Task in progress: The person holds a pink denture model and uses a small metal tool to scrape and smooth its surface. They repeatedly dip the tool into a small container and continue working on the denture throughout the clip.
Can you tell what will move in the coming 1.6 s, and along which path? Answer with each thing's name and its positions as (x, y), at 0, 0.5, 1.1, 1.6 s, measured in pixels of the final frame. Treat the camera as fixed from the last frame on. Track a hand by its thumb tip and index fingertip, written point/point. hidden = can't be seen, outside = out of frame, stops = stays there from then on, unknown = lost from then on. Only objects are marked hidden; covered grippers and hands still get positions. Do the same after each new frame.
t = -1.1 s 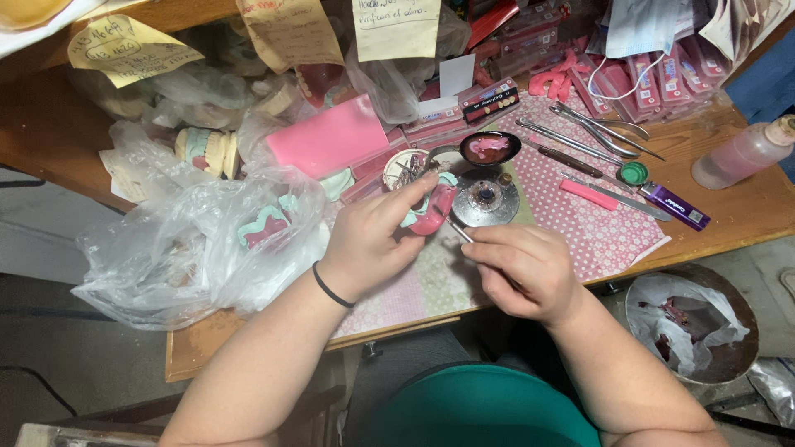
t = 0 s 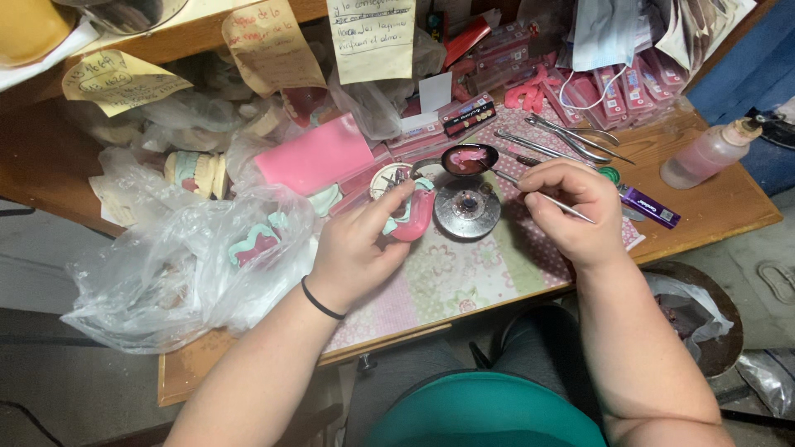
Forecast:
thin metal wax tool: (543, 196) (546, 196) (455, 244) (479, 251)
right hand: (525, 196)/(526, 188) (535, 198)/(534, 192) (462, 264)/(453, 256) (483, 257)/(472, 250)

